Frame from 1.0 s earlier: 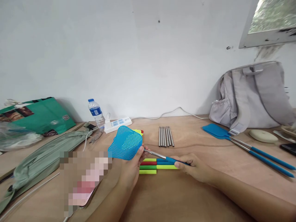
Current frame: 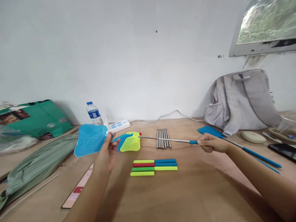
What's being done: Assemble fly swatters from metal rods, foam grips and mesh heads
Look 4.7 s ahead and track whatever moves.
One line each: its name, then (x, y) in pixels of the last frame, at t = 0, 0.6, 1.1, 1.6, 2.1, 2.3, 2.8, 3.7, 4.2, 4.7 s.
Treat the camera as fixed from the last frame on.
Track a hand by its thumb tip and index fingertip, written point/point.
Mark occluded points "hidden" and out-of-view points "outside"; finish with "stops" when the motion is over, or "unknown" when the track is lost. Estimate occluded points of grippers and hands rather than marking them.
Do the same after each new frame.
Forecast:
blue telescopic fly swatter: (150, 138) (154, 146) (154, 147) (154, 153) (156, 159) (165, 154) (164, 157) (148, 154) (144, 153) (143, 153)
left hand: (109, 137)/(110, 135) (124, 144)/(126, 141) (128, 145)/(128, 142) (142, 151)/(142, 149) (149, 155)/(151, 152) (139, 149)/(139, 145) (139, 148)/(135, 142) (139, 148)/(146, 149) (132, 143)/(135, 138) unknown
right hand: (199, 144)/(207, 150) (191, 149)/(202, 155) (192, 150)/(199, 158) (184, 157)/(193, 166) (165, 165)/(159, 162) (170, 158)/(163, 154) (168, 161)/(161, 161) (164, 167)/(165, 154) (167, 159)/(169, 160) (176, 158)/(176, 159)

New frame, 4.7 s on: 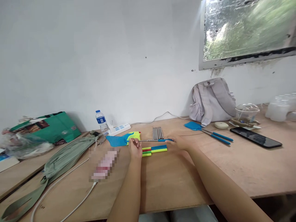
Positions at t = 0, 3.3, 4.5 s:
blue telescopic fly swatter: (142, 141) hidden (159, 139)

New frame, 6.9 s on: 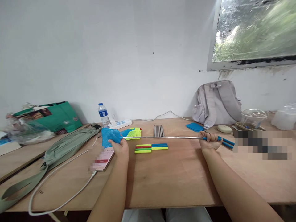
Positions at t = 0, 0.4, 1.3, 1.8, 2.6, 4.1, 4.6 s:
blue telescopic fly swatter: (162, 138) (160, 137) (156, 135) (158, 130) (161, 138) (205, 133) (202, 134)
left hand: (110, 134)/(111, 131) (107, 133)/(108, 131) (136, 134)/(140, 128) (143, 130)/(145, 127) (146, 133)/(144, 131) (137, 137)/(138, 137) (149, 140)/(149, 143)
right hand: (222, 135)/(214, 142) (221, 135)/(213, 142) (181, 137)/(178, 142) (184, 130)/(178, 134) (171, 141)/(171, 137) (208, 137)/(205, 135) (173, 143)/(170, 142)

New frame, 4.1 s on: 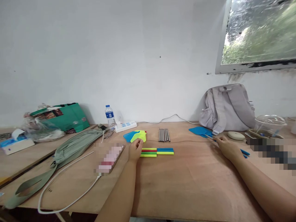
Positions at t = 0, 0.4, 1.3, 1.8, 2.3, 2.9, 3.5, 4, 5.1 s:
telescopic metal rod: (168, 134) (168, 134) (170, 136) (178, 137) (192, 136) (185, 136) (182, 138) (182, 138) hidden
neon yellow foam grip: (165, 153) (165, 153) (165, 153) (166, 153) (168, 153) (163, 140) (162, 142) (162, 144) (167, 149)
left hand: (143, 140)/(143, 140) (155, 144)/(155, 147) (162, 156)/(165, 153) (163, 156)/(166, 154) (167, 155)/(169, 153) (160, 144)/(164, 140) (159, 143)/(162, 141) (162, 146)/(163, 145) (168, 151)/(167, 151)
right hand: (218, 143)/(215, 141) (180, 148)/(176, 147) (170, 142)/(171, 139) (178, 137)/(179, 135) (191, 130)/(191, 130) (192, 129)/(186, 134) (180, 131)/(175, 133) (177, 132)/(173, 132) unknown

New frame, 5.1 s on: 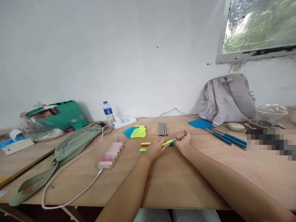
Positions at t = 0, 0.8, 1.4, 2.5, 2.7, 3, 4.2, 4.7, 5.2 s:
telescopic metal rod: hidden (173, 130) (191, 130) (189, 136) (184, 142) (183, 142) (180, 142) (182, 138) (176, 136)
neon yellow foam grip: (167, 143) (165, 137) (188, 139) (195, 140) (192, 142) (190, 142) hidden (190, 139) hidden
neon yellow mesh swatter head: (139, 133) (139, 133) (140, 132) (146, 132) (155, 137) (156, 137) (157, 138) (156, 132) (141, 134)
left hand: (168, 145)/(167, 144) (166, 139)/(165, 138) (136, 139)/(140, 131) (145, 132)/(144, 135) (152, 135)/(152, 137) (154, 135)/(154, 138) (159, 142)/(152, 137) (170, 138)/(174, 135) (151, 141)/(161, 140)

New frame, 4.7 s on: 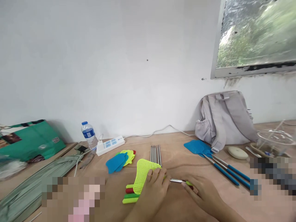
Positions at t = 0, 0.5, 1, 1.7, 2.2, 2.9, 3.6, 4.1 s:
telescopic metal rod: (180, 181) (172, 177) (170, 175) (160, 183) (160, 176) (162, 177) (158, 171) (159, 173)
neon yellow foam grip: (191, 184) hidden hidden hidden hidden hidden hidden (209, 172)
neon yellow mesh swatter head: (146, 173) (127, 177) (123, 171) (116, 184) (95, 177) (96, 182) (89, 174) (84, 178)
left hand: (164, 182)/(169, 176) (139, 187)/(153, 182) (152, 182)/(158, 175) (167, 189)/(175, 177) (140, 179)/(153, 175) (152, 177)/(147, 183) (139, 172)/(136, 178) (134, 175)/(134, 180)
right hand: (184, 183)/(181, 185) (194, 181)/(188, 178) (188, 180)/(184, 179) (187, 185)/(182, 181) (197, 180)/(190, 175) (198, 179)/(191, 175) (203, 174)/(195, 170) (205, 174)/(197, 168)

